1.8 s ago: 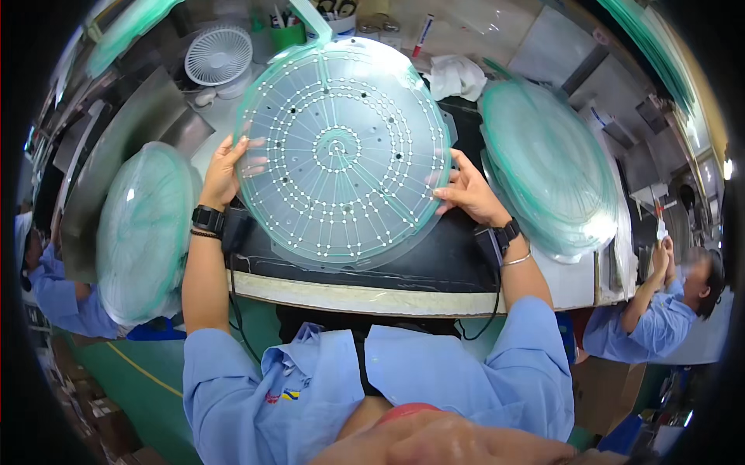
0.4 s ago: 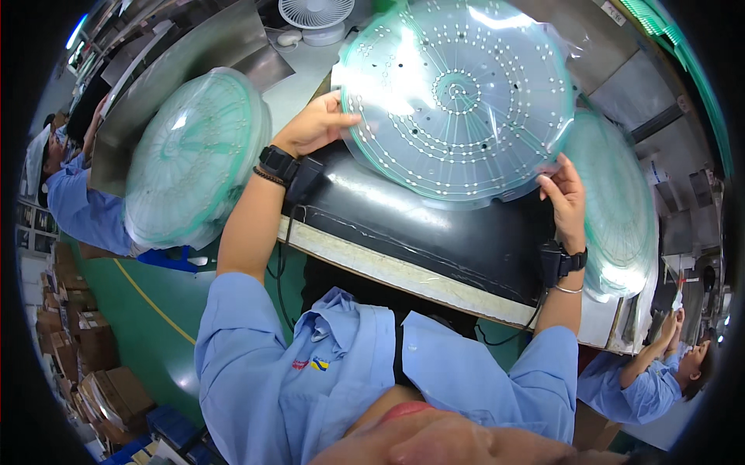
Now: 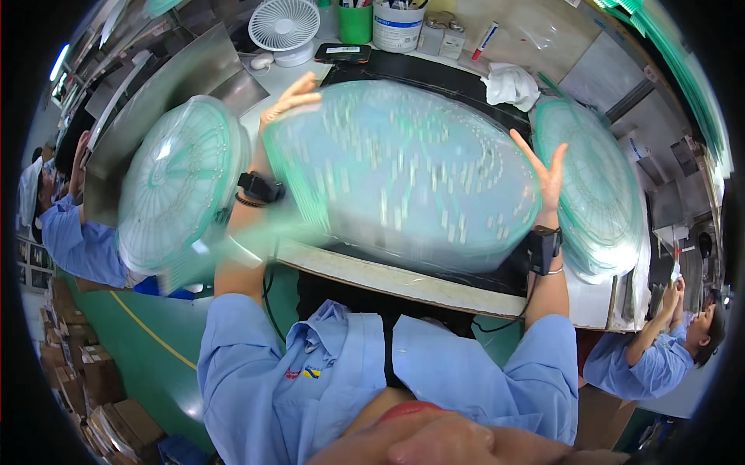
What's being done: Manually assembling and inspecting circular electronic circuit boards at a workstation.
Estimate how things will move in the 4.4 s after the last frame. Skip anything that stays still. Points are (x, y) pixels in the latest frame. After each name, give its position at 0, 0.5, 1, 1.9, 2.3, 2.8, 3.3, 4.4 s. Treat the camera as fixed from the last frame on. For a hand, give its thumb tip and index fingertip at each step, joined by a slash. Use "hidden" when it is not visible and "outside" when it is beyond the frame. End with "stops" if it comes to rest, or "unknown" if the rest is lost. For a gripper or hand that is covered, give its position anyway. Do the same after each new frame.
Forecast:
round translucent circuit sheet with green traces: (402, 172) (414, 165) (414, 159) (407, 176) (405, 187) (409, 198) (407, 205) (410, 199)
left hand: (306, 120)/(311, 88) (307, 114)/(325, 108) (316, 119)/(320, 100) (321, 119)/(325, 102) (332, 125)/(334, 108) (363, 214)/(387, 152) unknown
right hand: (555, 142)/(509, 132) (515, 153)/(510, 137) (517, 154)/(509, 137) (511, 189)/(518, 166) (504, 212)/(506, 196) (507, 230)/(513, 206) (501, 231)/(496, 226) (501, 229)/(492, 227)

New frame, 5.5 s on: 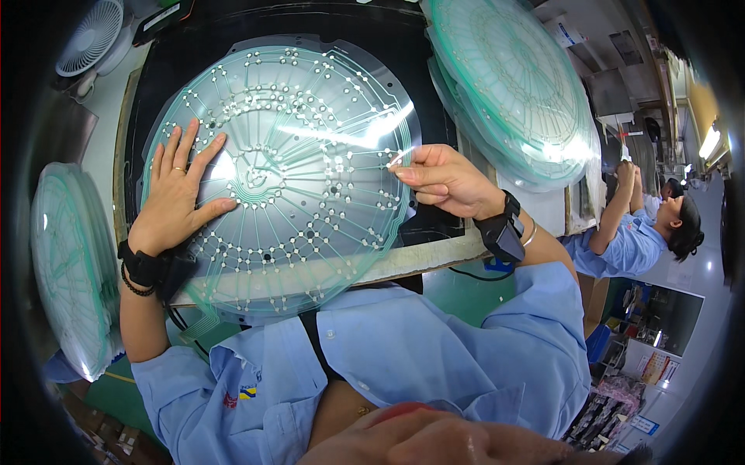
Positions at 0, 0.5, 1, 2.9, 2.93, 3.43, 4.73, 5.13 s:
round translucent circuit sheet with green traces: (268, 174) (267, 176) (268, 177) (250, 196) (250, 195) (248, 199) (246, 206) (243, 203)
white wiping cloth: hidden hidden hidden outside outside outside (328, 228) (294, 184)
right hand: (405, 174)/(390, 170) (405, 173)/(390, 170) (403, 173)/(389, 169) (363, 13)/outside (363, 15)/outside (359, 3)/outside (334, 196)/(295, 193) (320, 189)/(282, 181)

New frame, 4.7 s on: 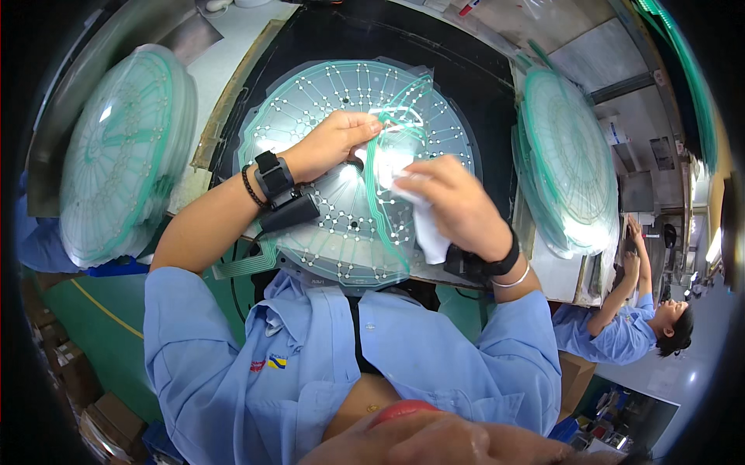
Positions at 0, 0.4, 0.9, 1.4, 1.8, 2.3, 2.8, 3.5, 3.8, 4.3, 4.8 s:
round translucent circuit sheet with green traces: (355, 174) (357, 170) (354, 171) (331, 151) (328, 169) (327, 171) (336, 170) (329, 172) (339, 169) (310, 178) (308, 178)
white wiping cloth: (424, 215) (412, 172) (467, 158) (504, 145) (487, 149) (487, 149) (487, 149) (487, 149) (487, 149) (487, 149) (481, 137)
left hand: (378, 123)/(388, 142) (382, 128)/(392, 146) (383, 130)/(402, 141) (296, 235)/(350, 186) (298, 310)/(319, 266) (280, 309)/(296, 297) unknown
right hand: (433, 195)/(410, 178) (427, 184)/(410, 164) (486, 153)/(469, 131) (509, 150)/(517, 122) (440, 213)/(440, 204) (432, 218)/(430, 205) (430, 218)/(424, 203) (432, 215)/(432, 204) (429, 215)/(423, 202) (445, 206)/(457, 208) (470, 173)/(475, 149)

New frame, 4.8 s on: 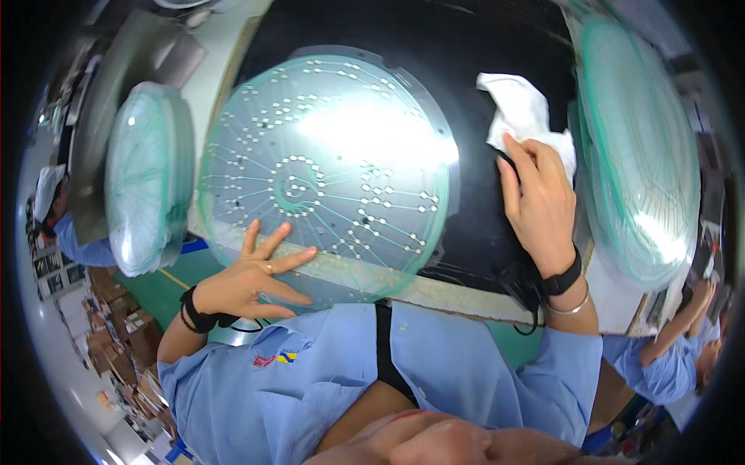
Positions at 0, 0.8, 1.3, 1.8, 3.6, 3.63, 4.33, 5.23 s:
round translucent circuit sheet with green traces: (317, 179) (333, 140) (344, 125) (353, 2) (379, 83) (382, 83) (387, 72) (389, 67)
white wiping cloth: (524, 119) (487, 104) stops
left hand: (289, 317)/(302, 303) (267, 297)/(297, 281) (195, 136)/(242, 127) (211, 68)/(217, 30) (298, 33)/(306, 27) (300, 30)/(307, 25) (303, 26)/(311, 21) (301, 20)/(307, 16)
right hand: (510, 168)/(516, 136) (452, 177)/(444, 133) (483, 147)/(474, 123) (540, 56)/(541, 40) (549, 35)/(555, 15) (552, 37)/(558, 21) unknown

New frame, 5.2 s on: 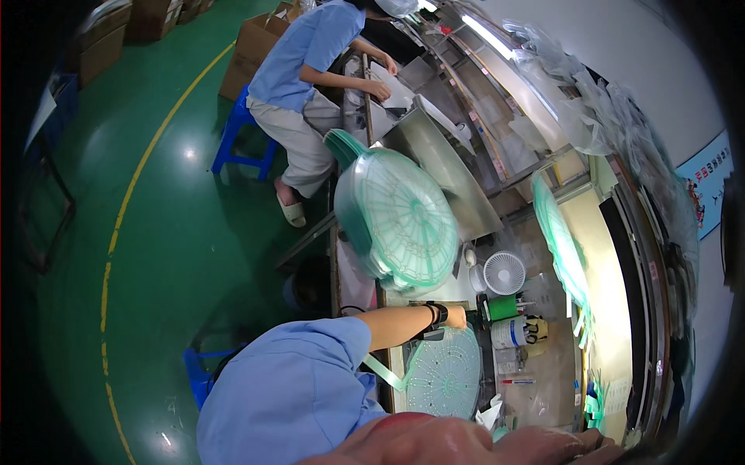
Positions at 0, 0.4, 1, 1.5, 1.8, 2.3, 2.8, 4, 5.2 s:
round translucent circuit sheet with green traces: (442, 374) (441, 374) (440, 377) (436, 383) (431, 384) (459, 377) (461, 373) (463, 372) (438, 358)
left hand: (463, 330)/(462, 328) (461, 330)/(459, 329) (458, 330)/(456, 328) (458, 331)/(457, 329) (454, 335)/(448, 335) (465, 314)/(469, 313) (462, 307)/(464, 305) (456, 299)/(460, 298) (382, 399)/(400, 378)
right hand: outside outside (613, 455)/outside outside outside (485, 432)/(487, 428) (474, 431)/(469, 423) (478, 435)/(474, 424) (486, 405)/(497, 401)

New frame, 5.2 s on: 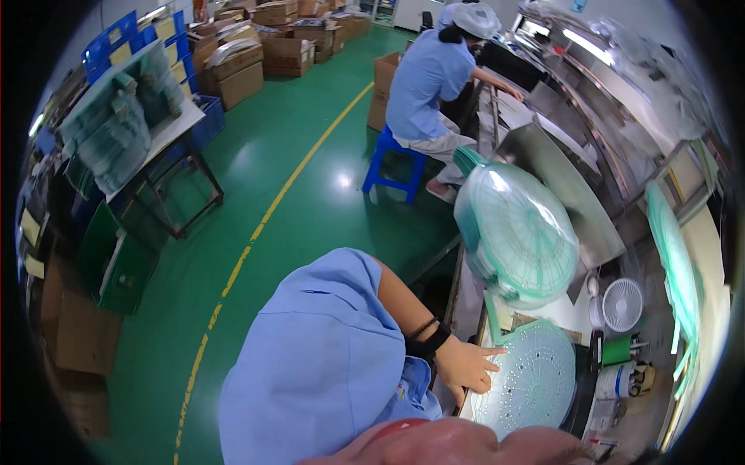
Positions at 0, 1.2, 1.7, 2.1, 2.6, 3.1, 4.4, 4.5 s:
round translucent circuit sheet with green traces: (526, 381) (519, 386) (514, 388) (516, 387) (508, 398) (511, 397) (507, 392) (506, 391)
left hand: (452, 407)/(481, 393) (452, 429)/(468, 423) (464, 436)/(484, 434) (465, 425)/(490, 420) (451, 426)/(472, 425) (462, 434)/(487, 436) (458, 441)/(492, 439) (461, 443)/(495, 438)
right hand: (557, 463)/(570, 462) outside outside outside outside outside (472, 459)/(469, 457) (471, 460)/(467, 456)

